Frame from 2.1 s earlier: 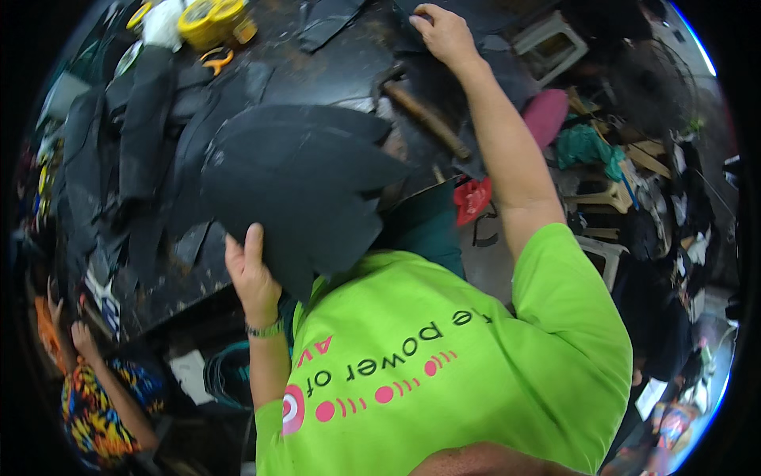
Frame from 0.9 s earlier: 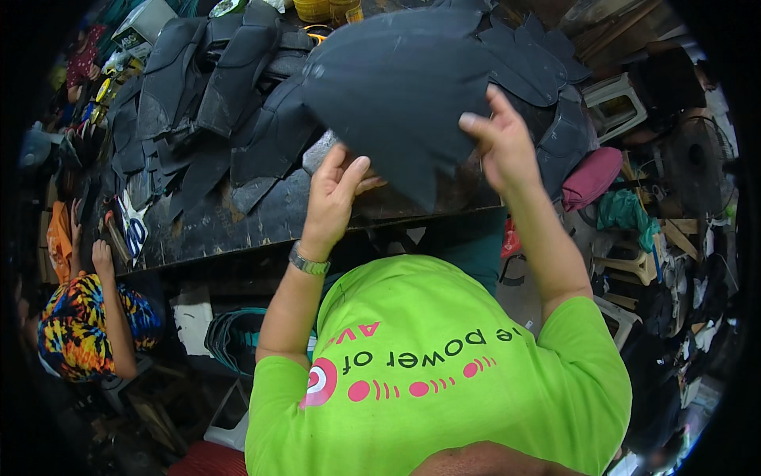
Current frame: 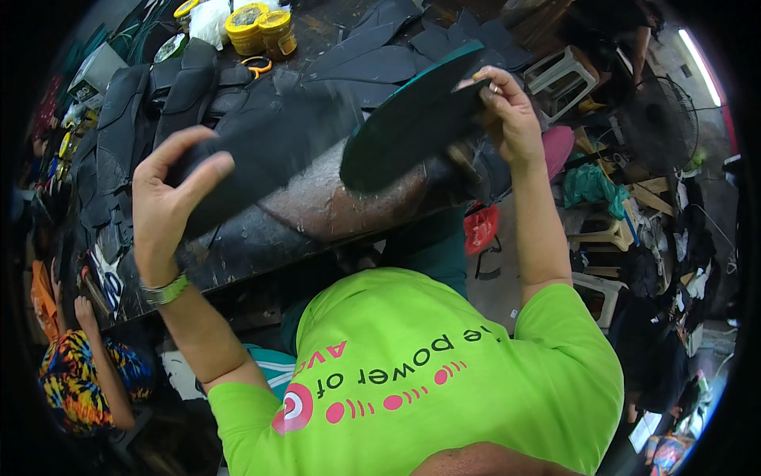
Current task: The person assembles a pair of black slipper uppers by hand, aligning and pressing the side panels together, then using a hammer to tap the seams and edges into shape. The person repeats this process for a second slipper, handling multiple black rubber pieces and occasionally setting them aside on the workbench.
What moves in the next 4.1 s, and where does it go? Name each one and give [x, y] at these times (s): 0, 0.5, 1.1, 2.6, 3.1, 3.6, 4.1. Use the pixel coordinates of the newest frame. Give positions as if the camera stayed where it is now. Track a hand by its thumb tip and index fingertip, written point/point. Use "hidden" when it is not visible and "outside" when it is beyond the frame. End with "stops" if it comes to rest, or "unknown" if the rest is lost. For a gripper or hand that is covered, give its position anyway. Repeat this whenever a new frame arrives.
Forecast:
black slipper front piece with teal lining: [414, 119] [417, 273] [414, 233] [407, 235] [392, 239] stops
long black slipper side and heel panel: [262, 149] [259, 151] [257, 172] [308, 139] stops
left hand: [225, 157]/[215, 142] [309, 176]/[320, 149] [349, 243]/[339, 210] [328, 226]/[339, 203] [334, 257]/[333, 217] [349, 230]/[329, 210] [347, 221]/[330, 207]
right hand: [481, 92]/[478, 71] [403, 233]/[391, 212] [396, 205]/[386, 185] [406, 204]/[391, 190] [387, 211]/[376, 191] [377, 205]/[374, 188] [374, 201]/[373, 187]

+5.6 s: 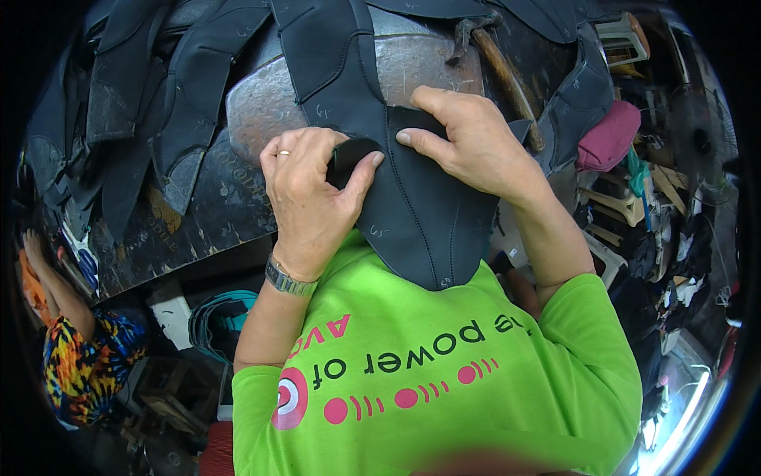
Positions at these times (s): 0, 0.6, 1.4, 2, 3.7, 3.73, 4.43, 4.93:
black slipper front piece with teal lining: [426, 202] [433, 202] [437, 203] [437, 196] [432, 234] [431, 235] [423, 238] [410, 200]
long black slipper side and heel panel: [327, 54] [329, 51] [334, 51] [327, 52] [339, 66] [337, 67] [324, 80] [303, 57]
hammer with wooden handle: [502, 74] [502, 74] [502, 74] [502, 74] [502, 74] [502, 74] [502, 74] [504, 58]
left hand: [373, 157]/[347, 147] [381, 158]/[349, 144] [381, 161]/[351, 143] [374, 164]/[348, 137] [340, 187]/[321, 181] [340, 187]/[321, 183] [326, 185]/[305, 191] [305, 138]/[290, 107]
right hand: [405, 135]/[428, 116] [404, 122]/[426, 114] [404, 117]/[427, 112] [389, 114]/[431, 99] [395, 195]/[418, 162] [393, 196]/[418, 164] [383, 206]/[403, 176] [399, 121]/[408, 71]

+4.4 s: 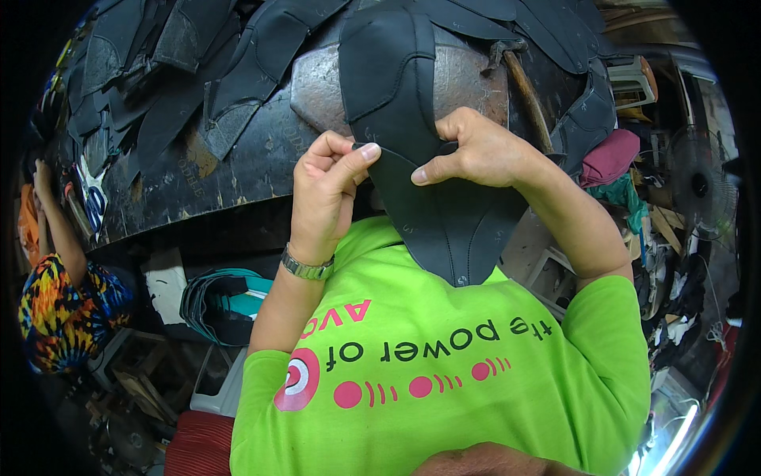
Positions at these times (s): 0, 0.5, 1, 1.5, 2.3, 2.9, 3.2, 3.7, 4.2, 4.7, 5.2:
black slipper front piece with teal lining: [449, 214] [440, 180] [439, 175] [434, 179] [434, 186] [429, 185] [431, 180] [434, 187] [438, 179] [444, 185] [491, 209]
long black slipper side and heel panel: [386, 65] [370, 45] [367, 32] [370, 37] [369, 49] [368, 49] [359, 35] [355, 36] [355, 44] [338, 26] [306, 51]
hammer with wooden handle: [523, 89] [526, 75] [527, 65] [517, 87] [470, 135] [449, 134] [456, 100] [402, 108] [542, 119] [542, 87] [542, 95]
left hand: [371, 153]/[351, 154] [357, 111]/[348, 84] [353, 99]/[343, 71] [351, 99]/[341, 71] [349, 97]/[337, 72] [351, 92]/[335, 73] [349, 71]/[330, 63] [337, 72]/[326, 70] [336, 71]/[322, 66] [410, 97]/[403, 39] [500, 172]/[451, 141]
right hand: [418, 180]/[434, 162] [443, 109]/[453, 73] [527, 78]/[530, 55] [484, 127]/[479, 97] [469, 177]/[468, 134] [455, 153]/[448, 114] [450, 130]/[439, 107] [401, 123]/[389, 100] [489, 155]/[478, 117] [532, 91]/[531, 86] [513, 1]/[472, 2]

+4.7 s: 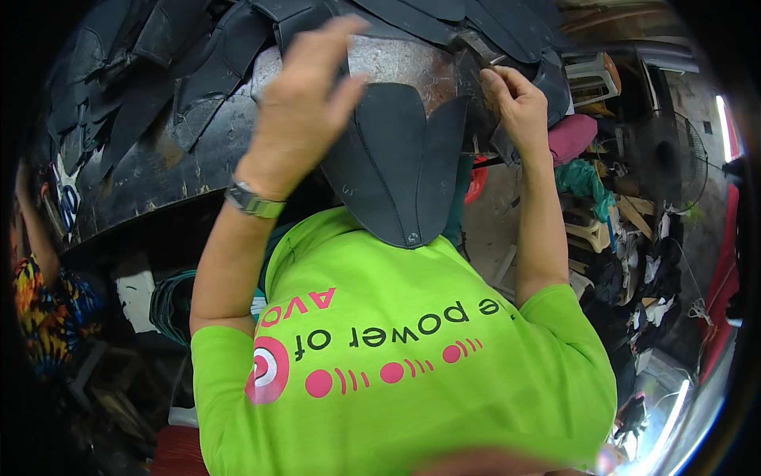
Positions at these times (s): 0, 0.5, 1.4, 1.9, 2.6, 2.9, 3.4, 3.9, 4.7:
black slipper front piece with teal lining: [395, 164] [442, 182] [418, 127] [361, 191] [355, 173] [382, 155] [388, 155] [385, 157] [374, 174]
long black slipper side and heel panel: [297, 21] [266, 38] [344, 11] [328, 30] [311, 35] [319, 40] [336, 40] [334, 38] [327, 55]
hammer with wooden handle: [490, 71] [489, 78] [486, 90] stops
left hand: [361, 85]/[354, 31] [445, 143]/[396, 116] [390, 63]/[355, 65] [323, 52]/[324, 78] [302, 54]/[294, 81] [325, 70]/[312, 93] [342, 83]/[335, 104] [339, 88]/[327, 109] [316, 114]/[303, 136]
right hand: [482, 77]/[482, 74] outside [443, 48]/[428, 23] [361, 59]/[394, 4] [380, 192]/[383, 146] [403, 144]/[402, 125] [399, 146]/[418, 132] [397, 143]/[413, 124] [378, 154]/[389, 136]

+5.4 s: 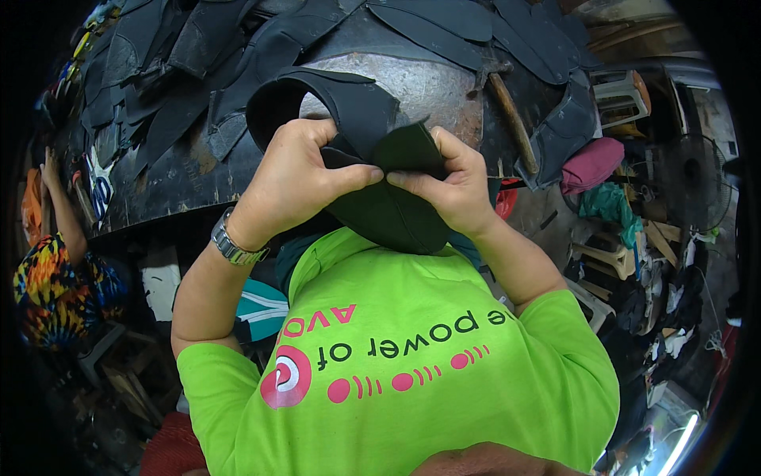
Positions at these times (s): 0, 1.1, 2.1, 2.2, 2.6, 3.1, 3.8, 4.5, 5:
black slipper front piece with teal lining: [398, 200] [401, 196] [388, 189] [388, 189] [386, 196] [394, 193] [393, 200] [386, 199] [382, 202]
long black slipper side and heel panel: [333, 93] [340, 97] [320, 95] [322, 95] [314, 103] [323, 86] [331, 82] [332, 84] [340, 83]
left hand: [379, 172]/[364, 153] [379, 187]/[377, 158] [359, 169]/[357, 149] [357, 173]/[356, 149] [356, 179]/[353, 156] [362, 198]/[326, 170] [360, 196]/[348, 184] [350, 175]/[338, 167] [348, 174]/[337, 160]
right hand: [390, 175]/[405, 158] [408, 161]/[430, 153] [402, 135]/[414, 149] [402, 134]/[414, 150] [395, 117]/[394, 114] [403, 114]/[391, 116] [374, 153]/[363, 143] [371, 176]/[364, 159] [373, 179]/[362, 149]

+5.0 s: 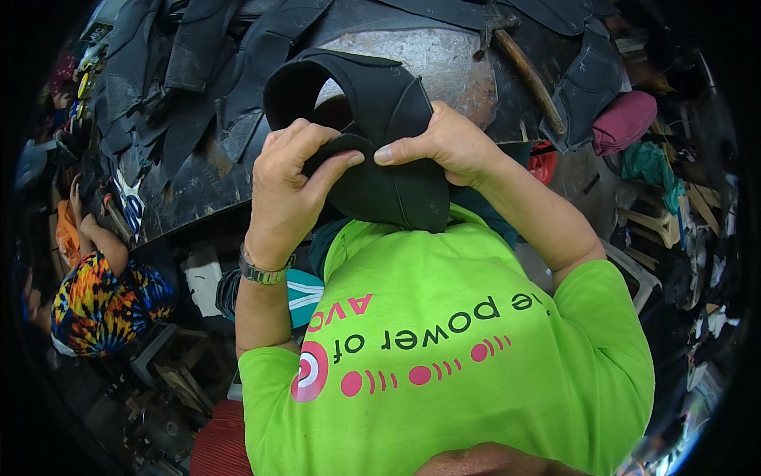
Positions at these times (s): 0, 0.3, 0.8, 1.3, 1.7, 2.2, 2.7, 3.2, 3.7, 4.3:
black slipper front piece with teal lining: [392, 181] [386, 182] [378, 180] [376, 173] [375, 175] [385, 172] [384, 137] [372, 106] [393, 69] [402, 70]
long black slipper side and heel panel: [327, 69] [323, 69] [316, 68] [315, 69] [314, 69] [321, 64] outside outside [287, 106] [301, 108]
hammer with wooden handle: [526, 74] [526, 74] [526, 74] [526, 74] [526, 74] [526, 74] [526, 74] [526, 74] [526, 74] [529, 45]
left hand: [353, 157]/[339, 146] [346, 158]/[333, 146] [339, 150]/[319, 143] [345, 146]/[323, 137] [357, 140]/[344, 133] [365, 127]/[349, 120] [314, 114]/[308, 74] [308, 73]/[294, 55] [261, 80]/[265, 58] [276, 79]/[274, 62]
right hand: [378, 159]/[366, 129] [375, 162]/[362, 132] [372, 156]/[362, 127] [380, 155]/[360, 120] [378, 152]/[361, 118] [379, 145]/[368, 115] [422, 81]/[398, 56] [394, 52]/[388, 34] [372, 139]/[359, 112] [528, 51]/[533, 24]

